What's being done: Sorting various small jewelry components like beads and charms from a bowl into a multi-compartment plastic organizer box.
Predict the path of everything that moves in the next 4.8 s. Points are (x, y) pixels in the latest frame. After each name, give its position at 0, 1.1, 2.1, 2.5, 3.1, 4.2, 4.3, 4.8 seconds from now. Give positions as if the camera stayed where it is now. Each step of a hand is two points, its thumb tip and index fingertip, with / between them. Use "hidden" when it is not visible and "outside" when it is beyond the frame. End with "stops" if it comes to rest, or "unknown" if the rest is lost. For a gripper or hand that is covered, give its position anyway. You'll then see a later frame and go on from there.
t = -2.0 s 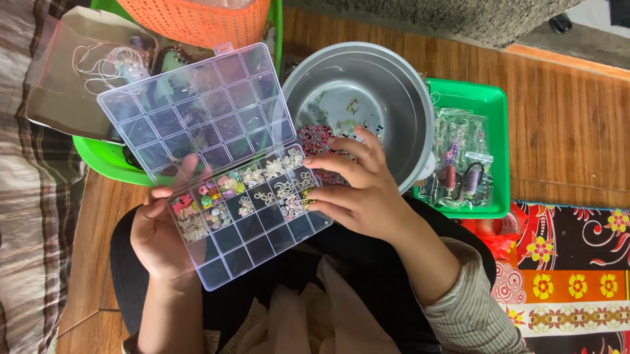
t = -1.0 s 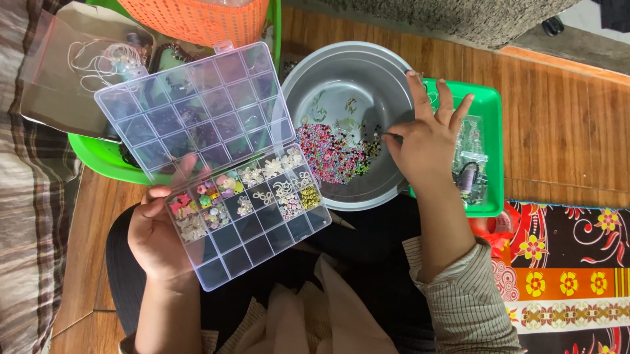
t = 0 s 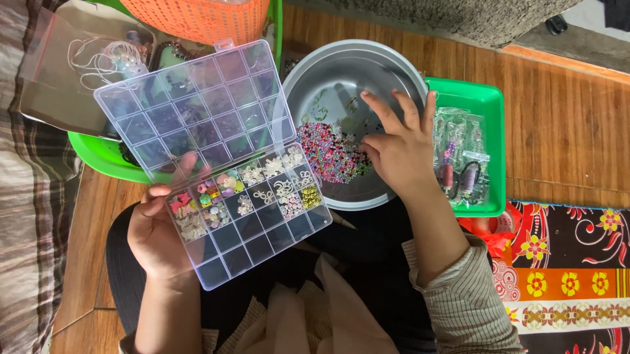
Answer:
right hand: (362, 146)/(365, 144) (368, 136)/(369, 128) (367, 140)/(370, 137) (368, 139)/(370, 138) (294, 185)/(299, 179) (299, 191)/(299, 183) (290, 195)/(291, 189) (281, 198)/(285, 187)

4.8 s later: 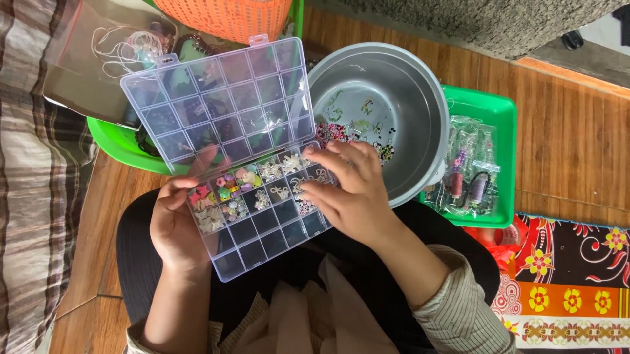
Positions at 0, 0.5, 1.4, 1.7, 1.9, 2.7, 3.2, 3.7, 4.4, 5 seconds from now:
clear plastic compartment organizer box: (238, 156) (240, 156) (242, 157) (242, 154) (241, 155) (242, 155) (241, 156) (241, 155) (259, 169) (258, 167)
left hand: (184, 200)/(191, 188) (181, 199)/(190, 185) (181, 199)/(188, 185) (182, 197)/(187, 183) (181, 199)/(188, 185) (179, 197)/(188, 183) (175, 195)/(184, 179) (177, 197)/(186, 181) (196, 194)/(214, 185) (192, 192)/(208, 181)
right hand: (298, 196)/(303, 186) (410, 145)/(412, 141) (408, 138)/(410, 133) (379, 147)/(383, 149) (324, 182)/(326, 177) (390, 147)/(390, 144) (367, 158)/(367, 154) (364, 161)/(362, 155) (273, 185)/(269, 178) (373, 136)/(372, 130)

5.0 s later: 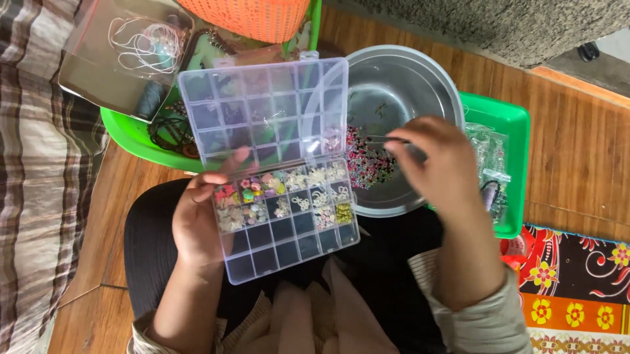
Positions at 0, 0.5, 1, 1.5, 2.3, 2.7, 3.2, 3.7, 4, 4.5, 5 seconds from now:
clear plastic compartment organizer box: (274, 168) (258, 166) (257, 162) stops
left hand: (208, 190)/(225, 181) (187, 189)/(202, 172) (189, 190)/(202, 174) (189, 190)/(205, 174) (190, 190)/(205, 174) (195, 190)/(210, 175) stops
right hand: (391, 142)/(390, 136) (385, 176)/(384, 173) (410, 159)/(413, 154) (397, 174)/(399, 175) (397, 176)/(398, 175) (359, 208)/(364, 202) (361, 214)/(362, 208) (375, 195)/(376, 189) (388, 178)/(392, 179) (380, 179)/(382, 179) (380, 190)/(381, 189)

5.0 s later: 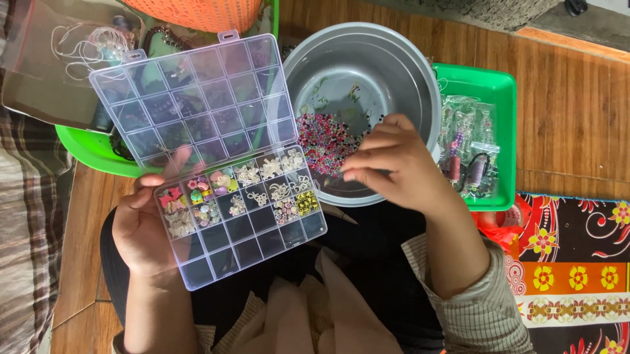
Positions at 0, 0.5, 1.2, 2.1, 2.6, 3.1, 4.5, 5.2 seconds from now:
clear plastic compartment organizer box: (216, 158) (217, 158) (216, 159) (216, 159) (214, 159) (215, 160) (243, 166) (227, 167)
left hand: (146, 198)/(156, 180) (145, 197)/(154, 180) (146, 198)/(154, 182) (143, 199)/(154, 182) (143, 199)/(154, 183) (144, 199)/(153, 183) (183, 199)/(199, 186) (159, 198)/(176, 186)
right hand: (344, 177)/(344, 175) (368, 166)/(366, 157) (360, 168)/(361, 165) (354, 172)/(358, 171) (367, 171)/(369, 170) (367, 163)/(370, 164) (268, 198)/(277, 199) (389, 134)/(396, 145)

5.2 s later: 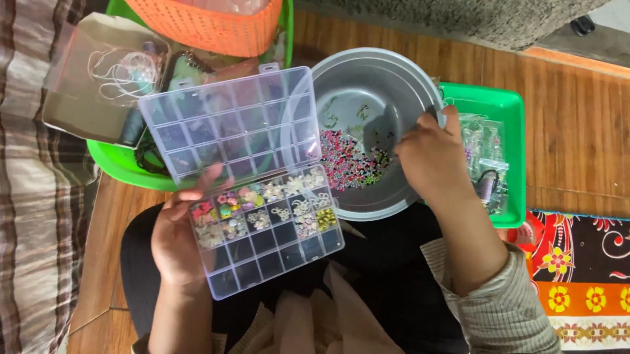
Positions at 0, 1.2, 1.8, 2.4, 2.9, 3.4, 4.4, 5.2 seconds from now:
clear plastic compartment organizer box: (244, 179) (233, 170) stops
left hand: (181, 207)/(197, 197) (171, 207)/(184, 193) stops
right hand: (396, 148)/(403, 159) (400, 152)/(401, 159) (383, 155)/(386, 152) (394, 152)/(394, 157) (391, 156)/(392, 160) (393, 157)/(396, 163) (342, 201)/(344, 201) (388, 146)/(390, 148)

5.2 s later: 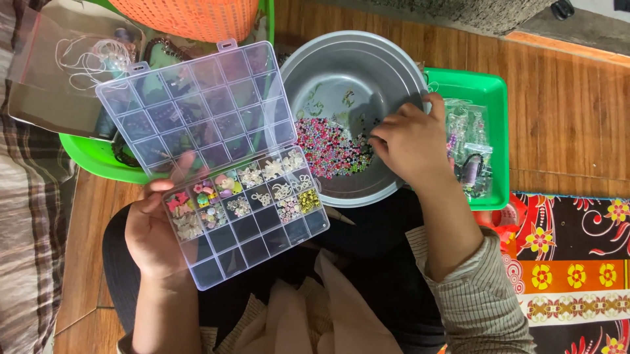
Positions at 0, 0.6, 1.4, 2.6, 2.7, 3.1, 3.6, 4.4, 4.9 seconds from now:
right hand: (377, 135)/(379, 137) (359, 135)/(360, 139) (385, 138)/(385, 135) (367, 139)/(373, 138) (396, 146)/(398, 137) (387, 149)/(390, 142) (341, 174)/(340, 169) (378, 155)/(378, 149) (375, 147)/(374, 144)

